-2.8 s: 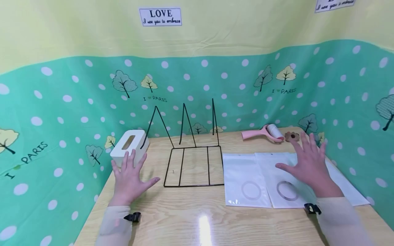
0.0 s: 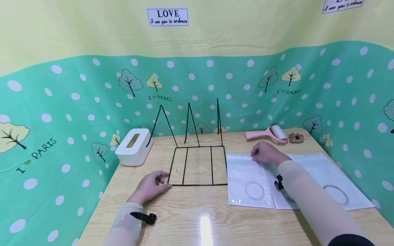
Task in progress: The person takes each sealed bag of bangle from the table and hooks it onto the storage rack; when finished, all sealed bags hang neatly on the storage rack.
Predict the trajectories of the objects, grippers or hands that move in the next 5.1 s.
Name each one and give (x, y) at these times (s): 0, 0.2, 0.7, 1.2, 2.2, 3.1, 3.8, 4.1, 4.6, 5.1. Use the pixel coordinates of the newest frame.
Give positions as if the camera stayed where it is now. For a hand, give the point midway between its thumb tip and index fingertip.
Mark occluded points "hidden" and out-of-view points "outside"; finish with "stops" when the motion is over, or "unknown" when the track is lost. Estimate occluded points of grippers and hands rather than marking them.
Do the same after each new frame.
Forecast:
sealed bag with pale bangle: (249, 180) (249, 180) (250, 179) (250, 176) (250, 169) (249, 166) (256, 159) (265, 160) (257, 163) (254, 162)
right hand: (251, 159) (251, 159) (251, 159) (250, 153) (257, 145) (260, 143) (268, 141) (275, 140) (276, 142) (274, 138)

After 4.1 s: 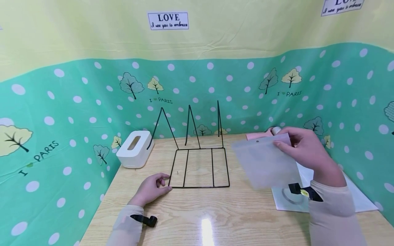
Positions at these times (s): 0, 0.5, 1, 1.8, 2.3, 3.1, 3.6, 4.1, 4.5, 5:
sealed bag with pale bangle: (266, 161) (258, 164) (254, 163) (236, 162) (224, 163) (205, 166) (196, 167) (183, 168) (176, 167) (169, 166)
left hand: (168, 184) (168, 184) (168, 184) (167, 183) (176, 181) (188, 187) (179, 185) (164, 181) (159, 180) (153, 178)
right hand: (276, 141) (276, 143) (275, 140) (255, 142) (241, 142) (222, 148) (210, 155) (198, 159) (189, 157) (182, 155)

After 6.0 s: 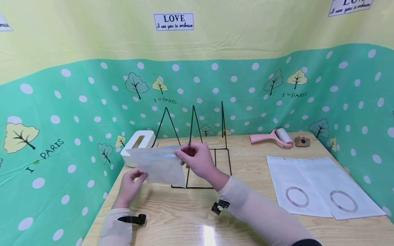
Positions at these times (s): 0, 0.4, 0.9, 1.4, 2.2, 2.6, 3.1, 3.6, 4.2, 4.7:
sealed bag with pale bangle: (160, 165) (158, 165) (158, 164) (161, 158) (165, 145) (167, 140) (167, 136) stops
left hand: (143, 175) (141, 175) (140, 175) (143, 170) (148, 157) (151, 151) (152, 146) (153, 146) (151, 145) (147, 145)
right hand: (173, 154) (171, 152) (173, 151) (173, 145) (177, 131) (178, 125) (179, 121) (179, 122) (181, 124) (185, 128)

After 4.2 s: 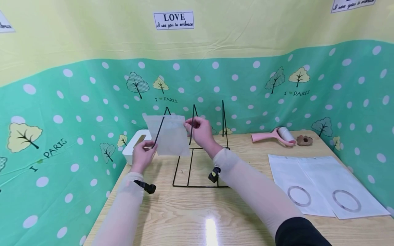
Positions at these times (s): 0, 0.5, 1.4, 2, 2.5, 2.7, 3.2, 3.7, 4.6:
left hand: (153, 144) (149, 144) (153, 154) (165, 164) (169, 172) (169, 174) (171, 176) (173, 178) (174, 180)
right hand: (182, 123) (186, 127) (206, 150) (239, 145) (260, 137) (268, 133) (278, 131) (284, 129) (296, 136)

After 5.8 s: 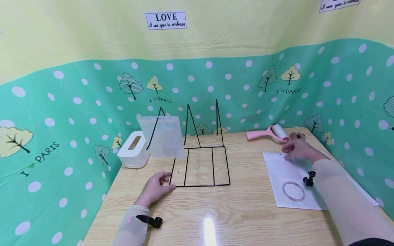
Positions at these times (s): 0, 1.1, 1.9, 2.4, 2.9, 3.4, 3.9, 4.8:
sealed bag with dark bangle: (288, 179) (272, 181) (271, 179) (271, 179) (269, 176) (269, 173) (268, 168) (266, 162)
right hand: (284, 155) (268, 158) (268, 156) (270, 155) (271, 150) (273, 146) (276, 142) (281, 141)

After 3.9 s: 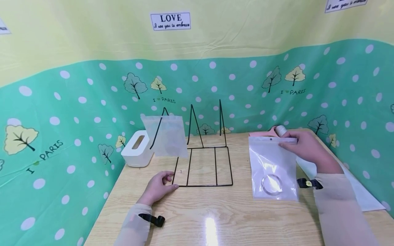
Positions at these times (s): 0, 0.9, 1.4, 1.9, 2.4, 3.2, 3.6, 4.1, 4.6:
sealed bag with dark bangle: (274, 168) (272, 162) (274, 157) (277, 156) (273, 159) (261, 161) (257, 161) (252, 161) (248, 161)
right hand: (280, 143) (285, 142) (286, 140) (287, 137) (285, 139) (276, 142) (272, 143) (268, 142) (265, 143)

